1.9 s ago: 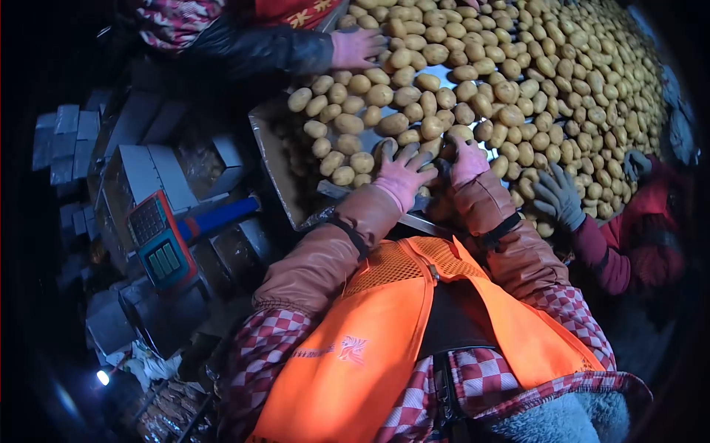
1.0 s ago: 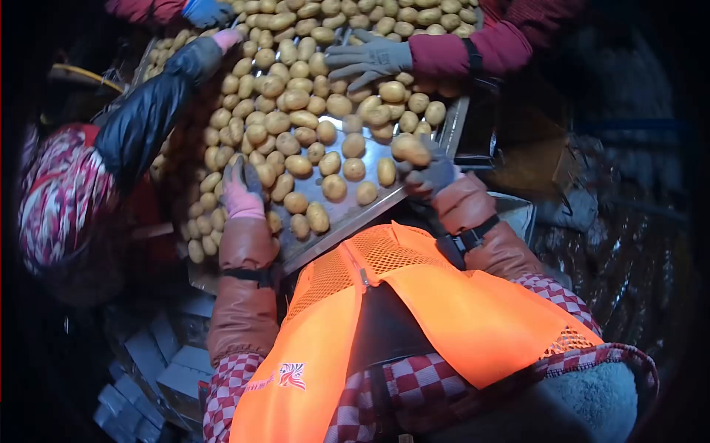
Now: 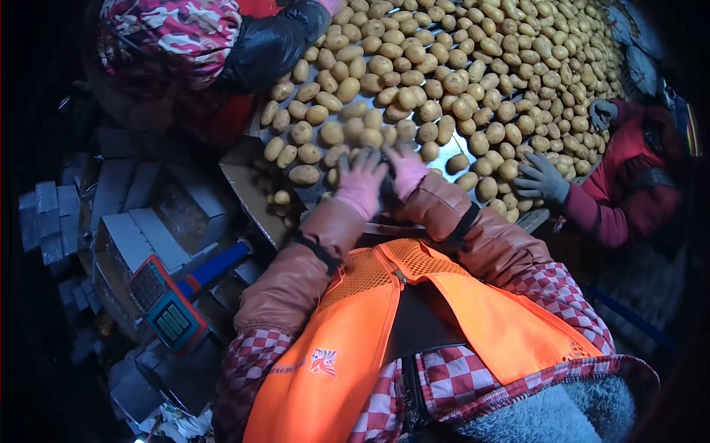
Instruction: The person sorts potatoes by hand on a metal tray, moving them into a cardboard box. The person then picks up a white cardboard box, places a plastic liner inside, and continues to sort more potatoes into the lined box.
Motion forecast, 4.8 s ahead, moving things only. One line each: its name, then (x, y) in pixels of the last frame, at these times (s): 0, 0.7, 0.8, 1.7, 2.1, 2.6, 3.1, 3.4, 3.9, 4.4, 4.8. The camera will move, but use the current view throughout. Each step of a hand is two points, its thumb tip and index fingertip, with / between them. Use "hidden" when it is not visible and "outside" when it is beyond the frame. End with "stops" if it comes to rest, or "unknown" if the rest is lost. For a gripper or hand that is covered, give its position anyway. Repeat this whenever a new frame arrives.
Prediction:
left hand: (366, 187)/(374, 166) (401, 143)/(399, 114) (392, 158)/(393, 127) (312, 184)/(300, 168) (315, 140)/(308, 129) (305, 174)/(299, 161) (347, 183)/(341, 166) (404, 168)/(405, 146) (335, 159)/(329, 136) (349, 209)/(340, 183) (351, 206)/(343, 183)
right hand: (387, 172)/(386, 144) (400, 182)/(393, 163) (418, 188)/(415, 174) (415, 120)/(422, 100) (377, 177)/(364, 155) (481, 191)/(504, 176) (388, 196)/(383, 175) (468, 192)/(482, 173) (477, 158)/(484, 140) (391, 169)/(390, 137) (404, 174)/(406, 140)

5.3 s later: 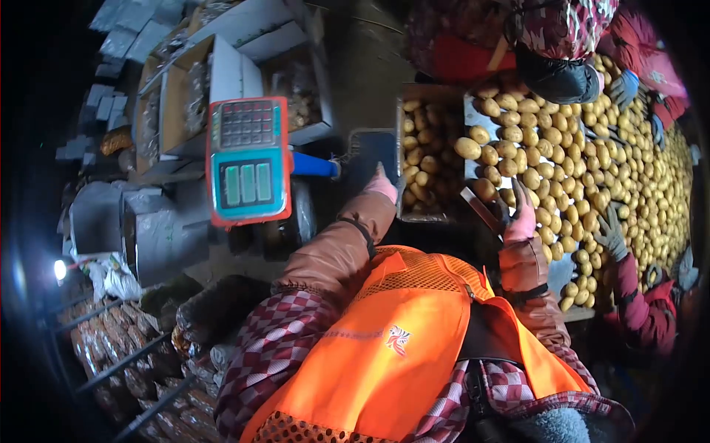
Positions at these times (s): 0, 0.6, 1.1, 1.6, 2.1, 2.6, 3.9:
cardboard box of potatoes: (433, 153) (432, 151) (417, 156) (418, 146) (418, 146) (410, 159) (417, 157)
left hand: (400, 179)/(376, 167) (395, 172)/(384, 171) (380, 178)/(372, 169) (429, 162)/(426, 145) (428, 176)/(426, 159) (371, 162)/(362, 162) (442, 210)/(443, 198)
right hand: (500, 203)/(516, 180) (470, 176)/(488, 150) (508, 139)/(518, 121) (512, 143)/(520, 123) (513, 144)/(521, 124) (515, 144)/(521, 125) (459, 215)/(449, 205)

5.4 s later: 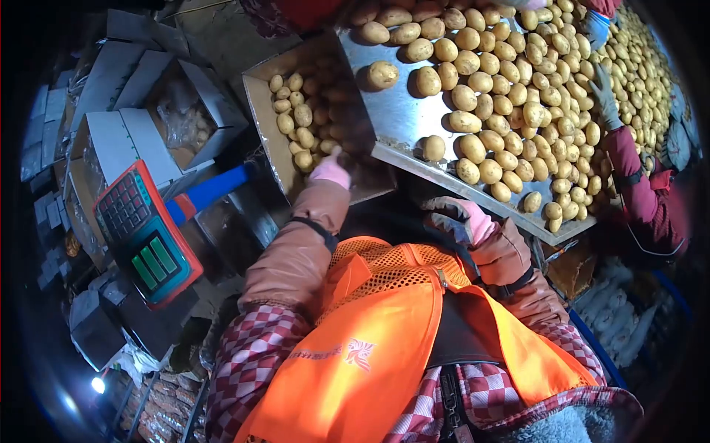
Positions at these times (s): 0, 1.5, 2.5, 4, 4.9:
cardboard box of potatoes: (313, 124) (322, 123) (309, 137) (285, 177) (285, 177)
left hand: (342, 167)/(338, 153) (287, 190)/(290, 187) (277, 178)/(275, 173) (146, 346)/(142, 346) (96, 337)/(92, 333)
right hand: (434, 220)/(426, 209) (445, 240)/(417, 219) (372, 213)/(380, 204) (224, 281)/(222, 274) (238, 320)/(241, 312)

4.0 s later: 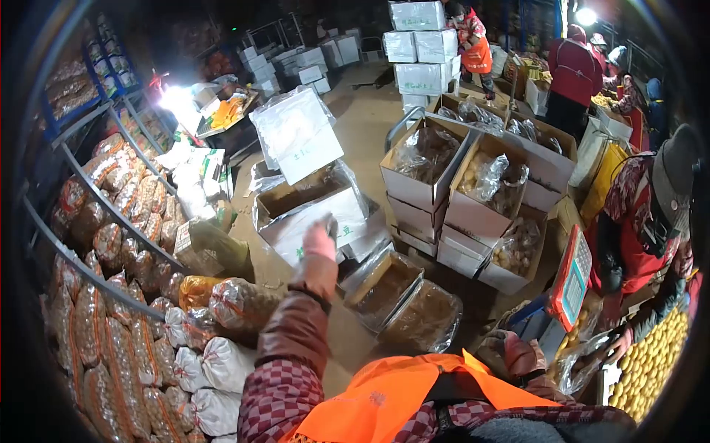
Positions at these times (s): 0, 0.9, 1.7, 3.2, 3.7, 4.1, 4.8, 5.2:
white cardboard box with plastic liner: (297, 135) (290, 124) (321, 136) hidden (567, 425) (570, 396) (608, 346) (603, 339)
left hand: (330, 228)/(325, 221) (321, 134)/(324, 127) (284, 177)/(277, 165) unknown
right hand: (493, 342)/(489, 337) (415, 363)/(420, 363) (444, 413)/(451, 408) outside outside outside outside (623, 409)/(633, 408)

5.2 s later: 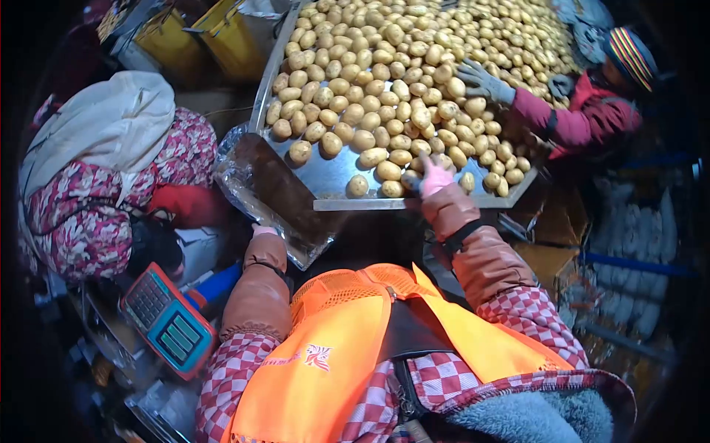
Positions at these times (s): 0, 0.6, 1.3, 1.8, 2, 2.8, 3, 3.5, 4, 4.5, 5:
left hand: (276, 221)/(268, 217) (274, 226)/(265, 227) (278, 239)/(271, 240) (276, 235)/(268, 235) (274, 235)/(267, 236) (275, 234)/(267, 234) (276, 234)/(268, 234) (275, 235)/(267, 235) (275, 232)/(268, 232) (275, 231)/(267, 231) (270, 222)/(259, 220)
right hand: (408, 182)/(425, 153) (343, 115)/(340, 98) (392, 100)/(405, 87) (335, 137)/(339, 114) (364, 89)/(362, 74) (372, 119)/(371, 97) (405, 157)/(418, 123) (330, 136)/(327, 121) (356, 119)/(355, 111) (430, 100)/(433, 90) (412, 122)/(419, 97)

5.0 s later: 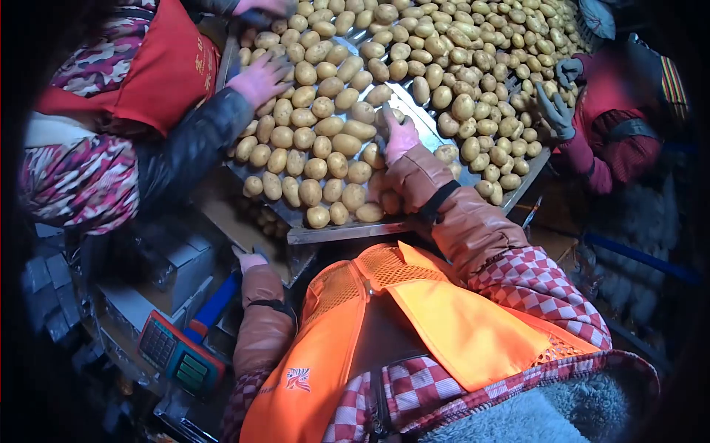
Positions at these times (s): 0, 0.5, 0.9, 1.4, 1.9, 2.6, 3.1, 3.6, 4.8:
white cardboard box with plastic liner: (250, 227) (242, 210) stops
left hand: (249, 247)/(239, 244) (350, 172)/(335, 148) (301, 185)/(288, 173) (383, 135)/(374, 104) (354, 195)/(351, 170) (315, 150)/(309, 126) (319, 182)/(304, 164) (316, 162)/(308, 140) (373, 127)/(376, 101)
right hand: (382, 135)/(390, 104) (379, 142)/(373, 131) (353, 132)/(346, 111) (549, 199)/(547, 197) (444, 168)/(451, 145) (413, 131)/(419, 110) (389, 120)/(392, 106) (456, 136)/(473, 114) (448, 195)/(431, 178)

